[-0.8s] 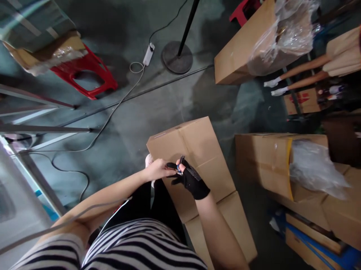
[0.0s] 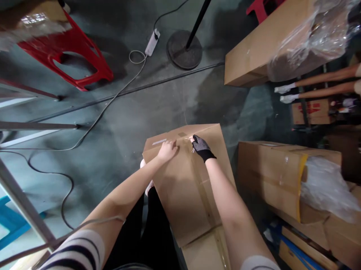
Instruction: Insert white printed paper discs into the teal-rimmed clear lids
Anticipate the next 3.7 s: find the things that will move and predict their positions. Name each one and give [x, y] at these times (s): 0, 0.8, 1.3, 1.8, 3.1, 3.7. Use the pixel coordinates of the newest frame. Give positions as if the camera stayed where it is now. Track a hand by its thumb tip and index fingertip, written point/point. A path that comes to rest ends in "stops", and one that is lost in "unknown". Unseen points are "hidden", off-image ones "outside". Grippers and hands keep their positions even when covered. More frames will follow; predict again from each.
large cardboard box of teal-rimmed lids: [189, 184] [190, 180] [190, 181] [188, 183] [201, 182] [196, 177]
small box cutter: [192, 141] [184, 135] [184, 135] [197, 128] [209, 198] [209, 225]
left hand: [176, 146]/[177, 141] [181, 142]/[180, 143] [179, 145]/[181, 146] [184, 146]/[185, 146] [182, 159]/[176, 157] [192, 173]/[185, 166]
right hand: [191, 139]/[188, 140] [185, 134]/[184, 137] [186, 136]/[184, 137] [199, 129]/[197, 131] [212, 202]/[207, 200] [209, 225]/[205, 221]

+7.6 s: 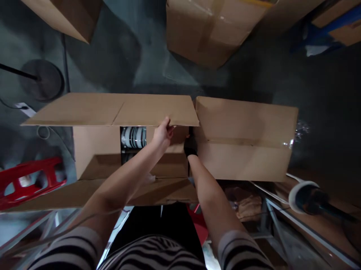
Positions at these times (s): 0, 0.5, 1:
large cardboard box of teal-rimmed lids: [133, 150] [137, 153] [137, 161]
small box cutter: hidden [191, 137] [165, 131]
left hand: [169, 120]/[170, 125] [110, 182]/[110, 176] [94, 208]/[84, 207]
right hand: [187, 139]/[187, 138] [187, 139]/[190, 139] [169, 138]/[163, 130]

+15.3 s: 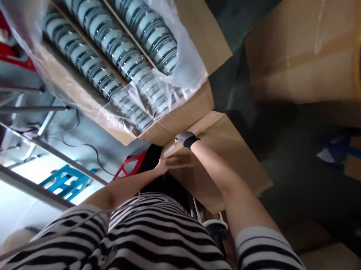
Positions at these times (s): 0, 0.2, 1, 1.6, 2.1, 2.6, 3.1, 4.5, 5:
small box cutter: [177, 140] [174, 148] [186, 141] [195, 136] [201, 131] [194, 135] [187, 138] [195, 145] [194, 148]
right hand: [178, 140]/[177, 141] [173, 148]/[174, 150] unknown

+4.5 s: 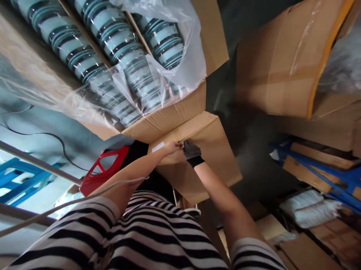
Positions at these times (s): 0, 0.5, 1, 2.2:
small box cutter: [183, 144] [182, 147] [198, 159] [215, 191]
right hand: [184, 145]/[183, 145] [183, 149]/[182, 145] [200, 161]/[199, 158] [215, 193]/[212, 190]

